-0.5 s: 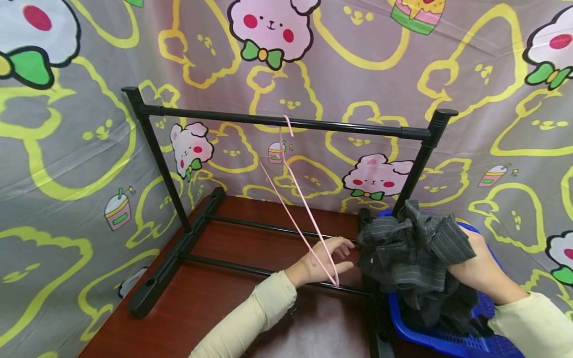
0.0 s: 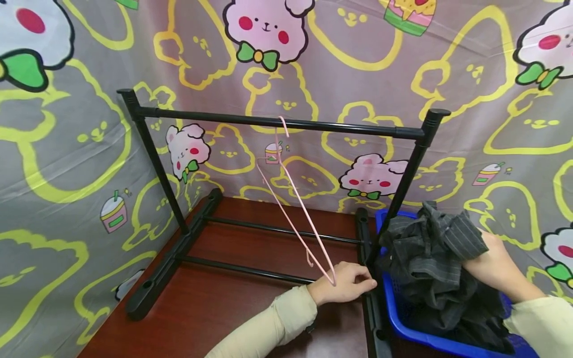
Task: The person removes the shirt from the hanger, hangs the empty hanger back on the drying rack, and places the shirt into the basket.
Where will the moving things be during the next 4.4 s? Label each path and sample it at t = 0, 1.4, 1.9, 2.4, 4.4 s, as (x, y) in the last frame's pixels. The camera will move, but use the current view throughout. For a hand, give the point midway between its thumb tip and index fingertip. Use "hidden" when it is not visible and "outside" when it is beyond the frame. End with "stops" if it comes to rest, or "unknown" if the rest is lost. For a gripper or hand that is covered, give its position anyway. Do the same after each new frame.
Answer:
dark gray striped shirt: (436, 271) (436, 284) (434, 289) (434, 292) hidden
left hand: (375, 284) (386, 304) stops
right hand: (459, 241) (421, 239) (410, 259) (409, 263) unknown

